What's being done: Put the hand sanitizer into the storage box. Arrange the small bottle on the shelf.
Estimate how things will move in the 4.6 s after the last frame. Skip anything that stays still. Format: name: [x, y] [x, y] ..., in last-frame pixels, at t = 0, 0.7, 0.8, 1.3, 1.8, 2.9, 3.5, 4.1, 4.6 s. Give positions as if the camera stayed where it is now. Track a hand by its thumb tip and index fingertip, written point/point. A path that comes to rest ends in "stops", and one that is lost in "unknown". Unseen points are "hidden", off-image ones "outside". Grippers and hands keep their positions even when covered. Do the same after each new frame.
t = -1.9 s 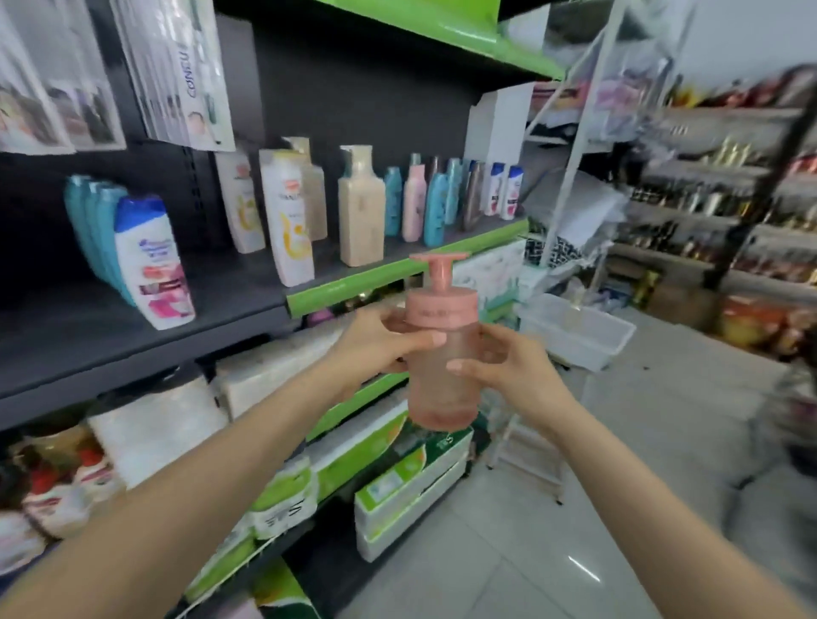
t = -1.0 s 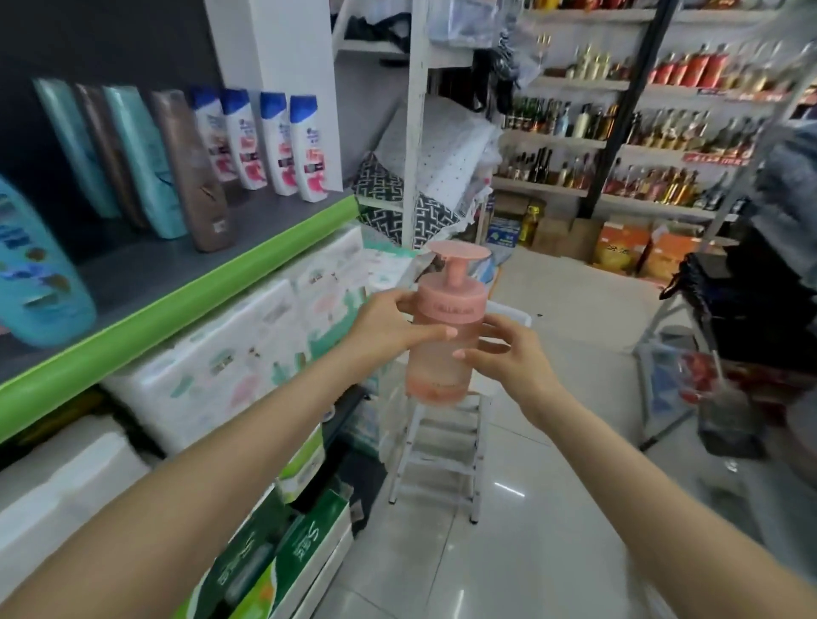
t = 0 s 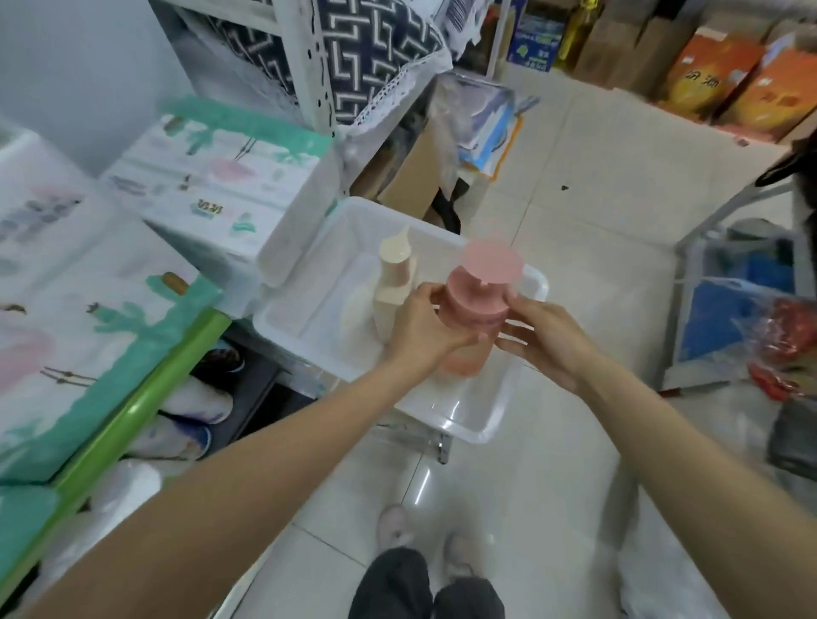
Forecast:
pink pump bottle of hand sanitizer: [476, 313] [471, 326] [469, 327] [470, 332] [483, 345] hidden hidden hidden hidden
left hand: [487, 334]/[451, 288] [499, 337]/[457, 304] [473, 328]/[447, 307] [462, 343]/[436, 318] [388, 415]/[383, 404] unknown
right hand: [501, 289]/[482, 303] [483, 318]/[477, 308] [481, 323]/[477, 306] [483, 333]/[489, 307] [440, 420]/[429, 399] unknown

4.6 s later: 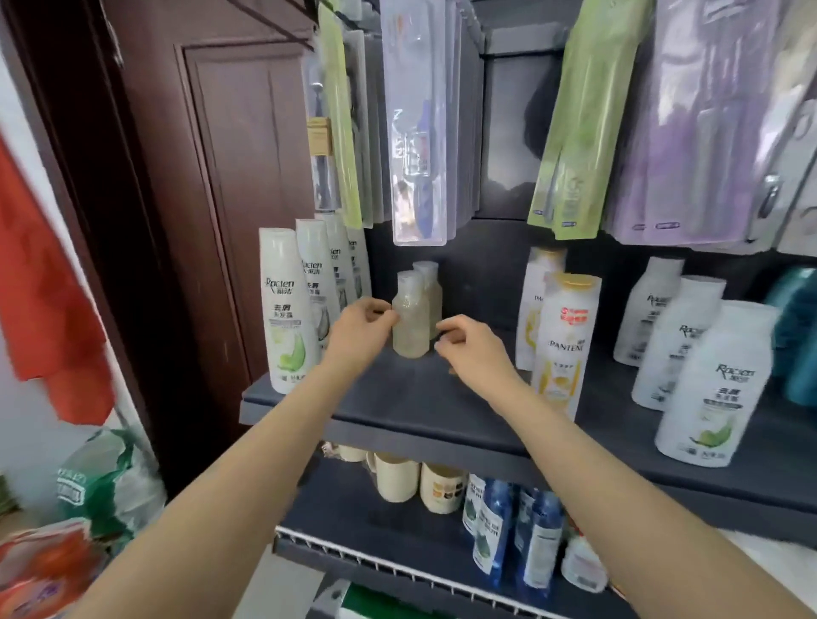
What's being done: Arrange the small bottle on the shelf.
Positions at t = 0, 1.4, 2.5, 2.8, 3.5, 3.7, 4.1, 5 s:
small translucent bottle: [410, 318] [426, 300] [408, 312] [411, 306] [401, 313] [404, 316] [396, 319] [390, 312]
left hand: [397, 311]/[394, 307] [419, 326]/[407, 287] [392, 343]/[386, 294] [386, 308]/[395, 315] [420, 330]/[408, 298] [418, 332]/[415, 308] [407, 337]/[407, 312] [406, 296]/[409, 280]
right hand: [440, 340]/[433, 324] [434, 284]/[430, 296] [454, 298]/[449, 296] [456, 282]/[451, 278] [421, 274]/[427, 269] [427, 287]/[433, 270] [410, 294]/[414, 280] [418, 271]/[426, 265]

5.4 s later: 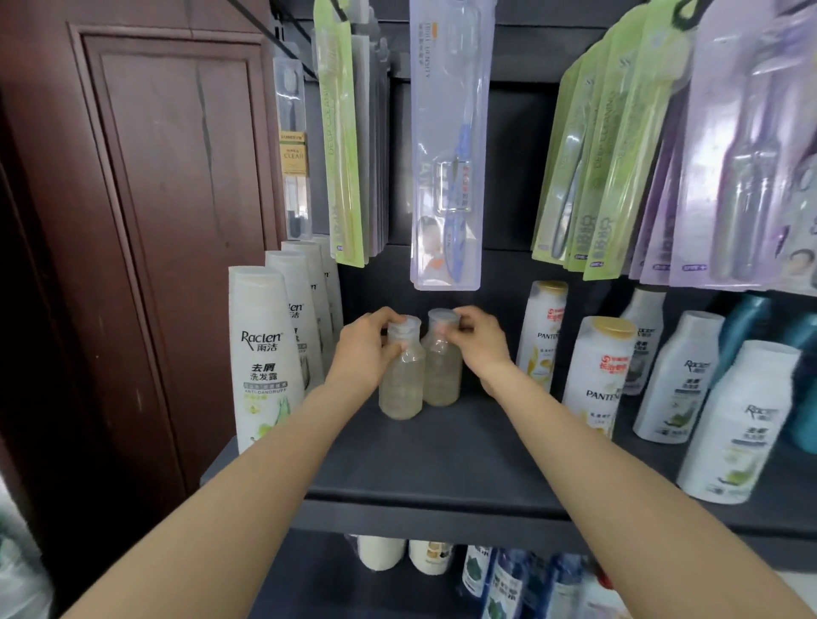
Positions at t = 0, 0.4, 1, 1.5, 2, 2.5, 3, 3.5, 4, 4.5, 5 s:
small translucent bottle: [402, 371] [405, 382] [386, 369] [386, 369] [386, 369] [386, 369] [397, 374] [397, 371] stops
small translucent bottle: [442, 360] [460, 396] [442, 405] [420, 408] [444, 395] [441, 378] [459, 384] [445, 375] [437, 345] [420, 331] [414, 319]
left hand: [400, 343]/[404, 324] [407, 339]/[411, 303] [445, 435]/[428, 378] [396, 379]/[428, 398] [430, 432]/[427, 360] [420, 413]/[421, 350] [399, 341]/[394, 303] [411, 356]/[403, 315] stops
right hand: [438, 326]/[445, 315] [464, 341]/[470, 333] [486, 355]/[478, 362] [469, 363]/[463, 369] [479, 364]/[468, 356] [479, 357]/[468, 356] [465, 343]/[481, 328] [436, 379]/[460, 344] [428, 350]/[447, 333] [421, 339]/[422, 331] [420, 339]/[420, 327]

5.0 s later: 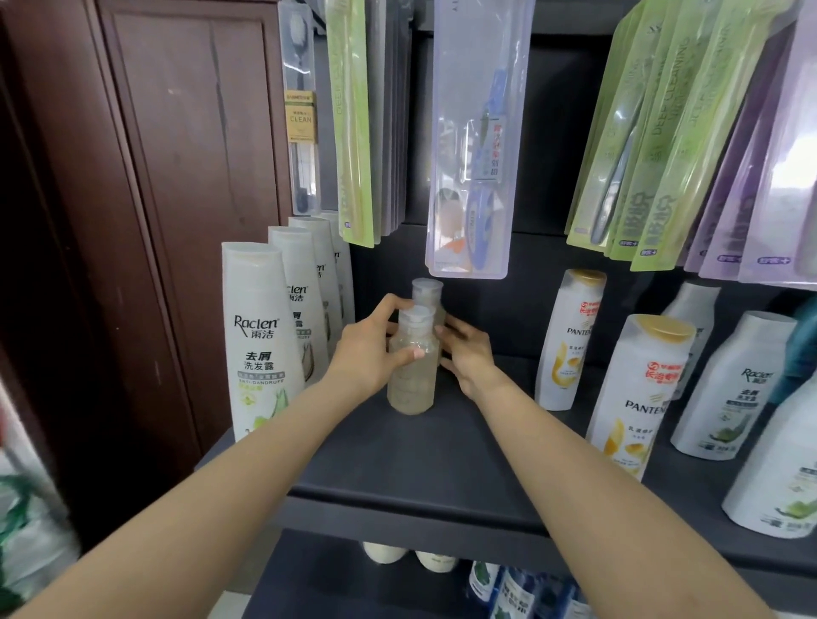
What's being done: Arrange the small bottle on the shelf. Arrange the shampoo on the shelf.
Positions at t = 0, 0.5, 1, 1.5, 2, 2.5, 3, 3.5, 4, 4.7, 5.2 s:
small translucent bottle: [414, 364] [415, 362] [384, 364] stops
white Racien shampoo bottle with light green graphic: [262, 347] [262, 347] [262, 347] [247, 366] [219, 359] [147, 310] [119, 347] [100, 346] [102, 341] [199, 346] [168, 349]
left hand: [426, 348]/[415, 302] [413, 347]/[388, 301] [234, 357]/[242, 331] [212, 307]/[235, 278] [193, 361]/[221, 335] [104, 346]/[130, 291] [41, 400]/[104, 336] [49, 406]/[102, 323] [80, 409]/[106, 351] [226, 424]/[264, 366] [223, 352]/[260, 304]
right hand: [435, 328]/[435, 315] [454, 345]/[448, 326] [321, 339]/[327, 303] [223, 293]/[260, 278] [219, 294]/[238, 280] [121, 266]/[179, 301] [140, 306]/[188, 300] [144, 345]/[202, 304] [147, 328]/[201, 272] [204, 305]/[225, 230] [216, 269]/[230, 240]

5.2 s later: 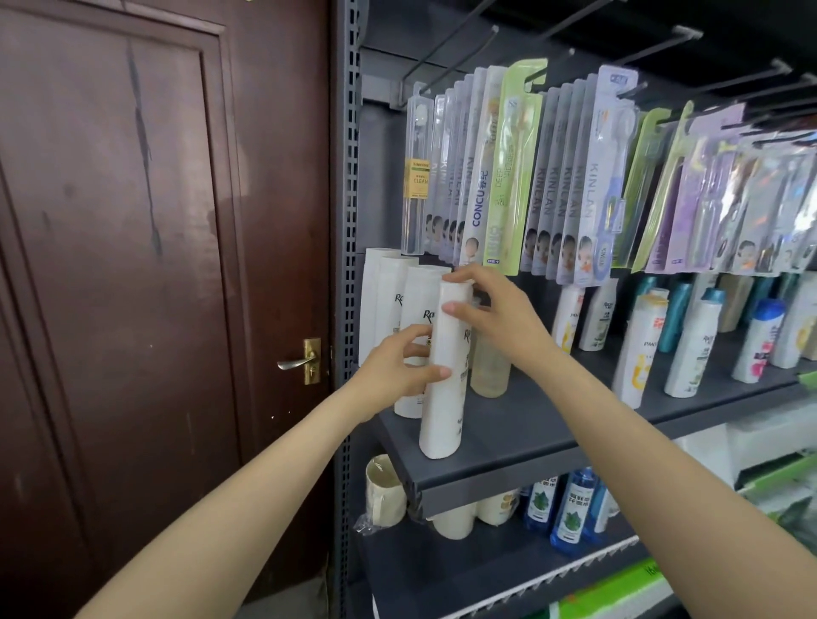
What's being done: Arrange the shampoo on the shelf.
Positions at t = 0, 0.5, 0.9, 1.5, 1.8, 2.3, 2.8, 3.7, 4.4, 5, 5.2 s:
white Racien shampoo bottle with gold graphic: [419, 319] [419, 319] [418, 343] [419, 347] [408, 340] [372, 336] [315, 359] [344, 360] [334, 352] [385, 315] [395, 301]
left hand: [453, 368]/[445, 328] [454, 322]/[451, 291] [429, 286]/[426, 251] [441, 310]/[443, 272] [415, 303]/[405, 266] [382, 283]/[378, 231] [307, 315]/[300, 245] [291, 431]/[294, 343] [283, 448]/[266, 340] [385, 368]/[376, 308] [419, 300]/[405, 239]
right hand: [442, 303]/[442, 280] [451, 299]/[449, 277] [449, 303]/[449, 275] [451, 301]/[446, 276] [454, 300]/[446, 273] [379, 306]/[393, 261] [325, 317]/[332, 301] [328, 355]/[335, 342] [339, 367]/[348, 327] [391, 247]/[420, 210] [395, 238]/[427, 203]

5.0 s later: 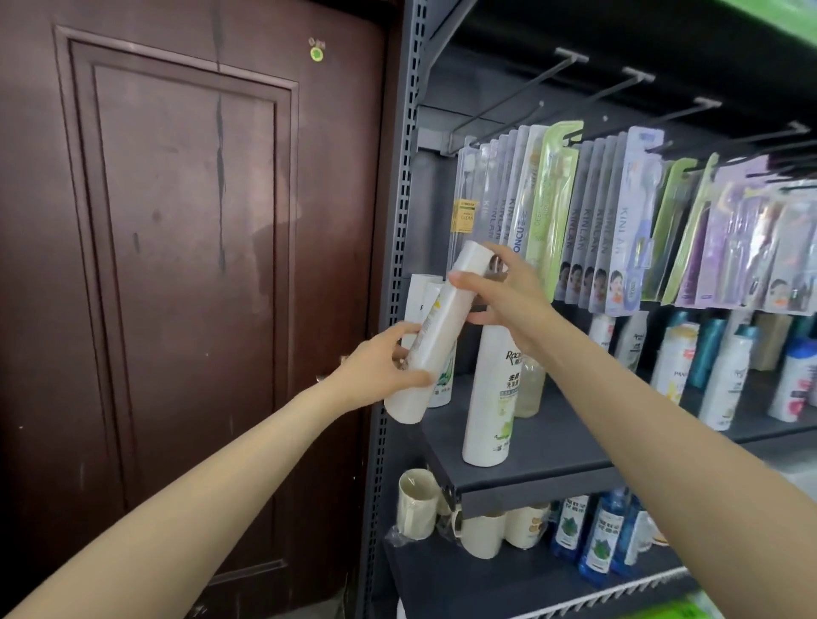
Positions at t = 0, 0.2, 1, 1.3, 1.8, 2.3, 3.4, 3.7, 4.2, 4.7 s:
white Racien shampoo bottle with gold graphic: [438, 332] [455, 314] [469, 346] [468, 344] [464, 342] [461, 339] [467, 339] [458, 345] stops
white Racien shampoo bottle with dark green graphic: [442, 383] [442, 383] [442, 383] [442, 383] [442, 383] [431, 341] [406, 324] [396, 338] [356, 390] [361, 377]
left hand: [436, 377]/[428, 326] [467, 320]/[456, 268] [462, 351]/[457, 316] [458, 309]/[458, 285] [455, 306]/[455, 287] [429, 305]/[439, 274] [420, 284]/[414, 265] [407, 289]/[401, 264] [366, 319]/[357, 284] [358, 396]/[357, 360]
right hand: [448, 274]/[470, 244] [449, 267]/[476, 238] [475, 297]/[472, 294] [474, 298]/[468, 289] [471, 290]/[465, 286] [468, 295]/[458, 291] [465, 292]/[457, 286] [424, 288]/[415, 279] [363, 339]/[362, 323] [380, 323]/[375, 317]

